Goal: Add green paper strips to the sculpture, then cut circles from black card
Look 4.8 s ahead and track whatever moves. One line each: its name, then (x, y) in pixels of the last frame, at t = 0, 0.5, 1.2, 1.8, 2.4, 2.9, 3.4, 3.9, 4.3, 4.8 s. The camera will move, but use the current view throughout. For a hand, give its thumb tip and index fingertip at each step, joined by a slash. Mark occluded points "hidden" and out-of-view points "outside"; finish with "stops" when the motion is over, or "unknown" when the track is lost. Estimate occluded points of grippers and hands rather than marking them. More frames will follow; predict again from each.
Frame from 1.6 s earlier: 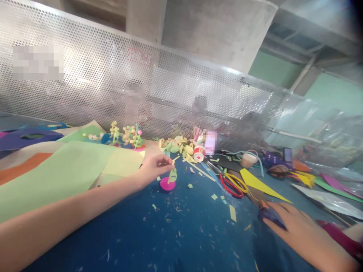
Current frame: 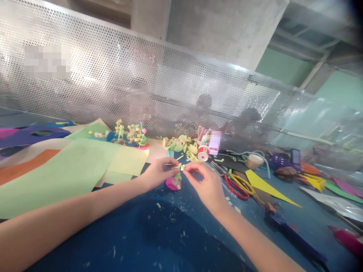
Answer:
left hand: (181, 170)/(179, 168) (180, 170)/(180, 168) (182, 171)/(182, 169) (182, 171)/(181, 169) (182, 171)/(183, 169) (184, 175)/(185, 171) (183, 172)/(185, 173) (183, 176)/(184, 171) (183, 175)/(182, 172) (178, 167)/(177, 166)
right hand: (189, 171)/(186, 171) (188, 169)/(185, 171) (185, 171)/(187, 164) (186, 170)/(186, 165) (186, 171)/(184, 165) (186, 172)/(185, 169) (187, 172)/(185, 171) stops

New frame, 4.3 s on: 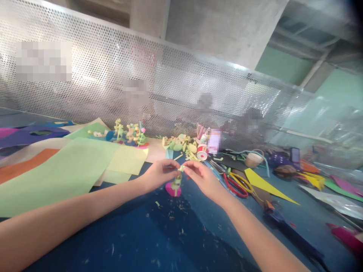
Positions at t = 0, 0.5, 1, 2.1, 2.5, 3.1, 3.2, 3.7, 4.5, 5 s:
green paper sculpture on a magenta base: (176, 183) (175, 177) (170, 174) (169, 166) (162, 153) (155, 147) (153, 143) (141, 147) (145, 151) (146, 151)
small green paper strip: (181, 168) (176, 161) hidden hidden hidden hidden hidden hidden hidden hidden
left hand: (181, 173)/(180, 171) (177, 165)/(176, 164) (169, 167)/(173, 159) (171, 175)/(170, 163) (164, 163)/(160, 149) (155, 155)/(155, 144) (154, 152)/(153, 142) (138, 153)/(142, 144) (141, 158)/(143, 148) (145, 156)/(145, 149)
right hand: (185, 169)/(182, 169) (185, 171)/(182, 171) (181, 180)/(179, 178) (183, 180)/(183, 181) (181, 180)/(181, 182) stops

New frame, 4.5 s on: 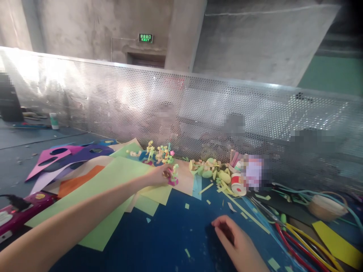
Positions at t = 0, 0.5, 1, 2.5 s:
green paper sculpture on a magenta base: (174, 175) (176, 176) (183, 169) (177, 157)
left hand: (170, 183)/(172, 172) (174, 181)/(175, 173) (182, 170)/(181, 166) (191, 235)/(192, 231)
right hand: (215, 226)/(215, 227) (216, 226)/(216, 227) (216, 226)/(215, 226) (177, 154)/(178, 152)

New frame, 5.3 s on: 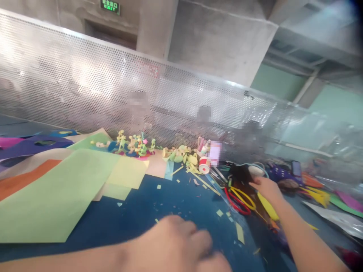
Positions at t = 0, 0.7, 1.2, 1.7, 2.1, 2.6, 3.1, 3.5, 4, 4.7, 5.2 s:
black card sheet: (241, 177) (226, 169) (181, 198) (185, 184) (188, 183) (178, 208) (162, 216) (154, 224) (159, 209) (166, 210) (165, 217)
left hand: outside/(209, 271) (164, 185)/(169, 180) (152, 175)/(158, 180) (155, 183)/(156, 173) (149, 176)/(156, 176) (163, 197)/(163, 172) (159, 198)/(159, 191) (158, 203)/(158, 196) (162, 207)/(164, 196) (157, 198)/(161, 196) (139, 179)/(140, 168)
right hand: (251, 183)/(253, 187) (223, 174)/(224, 177) (189, 208)/(192, 221) (215, 183)/(217, 181) (214, 183)/(215, 182) (192, 195)/(194, 197) (183, 209)/(183, 212) (170, 266)/(165, 233) (172, 252)/(164, 248) (176, 232)/(171, 215) (176, 229)/(171, 215)

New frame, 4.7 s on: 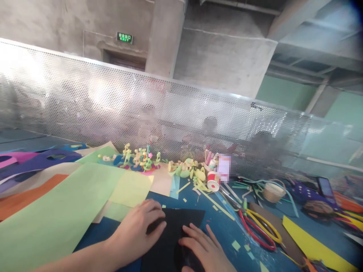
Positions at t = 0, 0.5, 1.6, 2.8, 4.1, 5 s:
black card sheet: (172, 238) (171, 247) stops
left hand: (162, 223)/(167, 220) (144, 196)/(145, 184) (163, 241)/(171, 214) outside/(174, 224) outside/(172, 230) outside/(173, 214)
right hand: (185, 270)/(178, 245) (184, 265)/(178, 245) (186, 262)/(178, 236) (188, 262)/(181, 234) (184, 271)/(176, 244) outside

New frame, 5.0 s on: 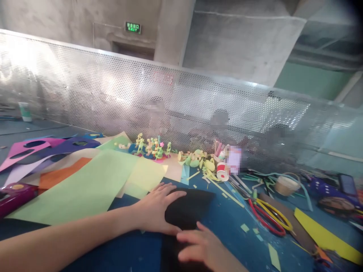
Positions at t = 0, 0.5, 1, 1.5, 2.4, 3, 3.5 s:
black card sheet: (187, 219) (197, 222) (210, 231) (221, 242) stops
left hand: (180, 237)/(186, 193) (179, 198)/(181, 184) (183, 233)/(190, 218) (184, 256)/(202, 225) (189, 224)/(205, 203) (208, 237)/(207, 199) (208, 238)/(214, 199)
right hand: outside/(175, 260) (220, 243)/(204, 238) (209, 232)/(204, 219) (209, 226)/(210, 224) (243, 166)/(251, 159) (188, 192)/(177, 181) (185, 194)/(179, 198)

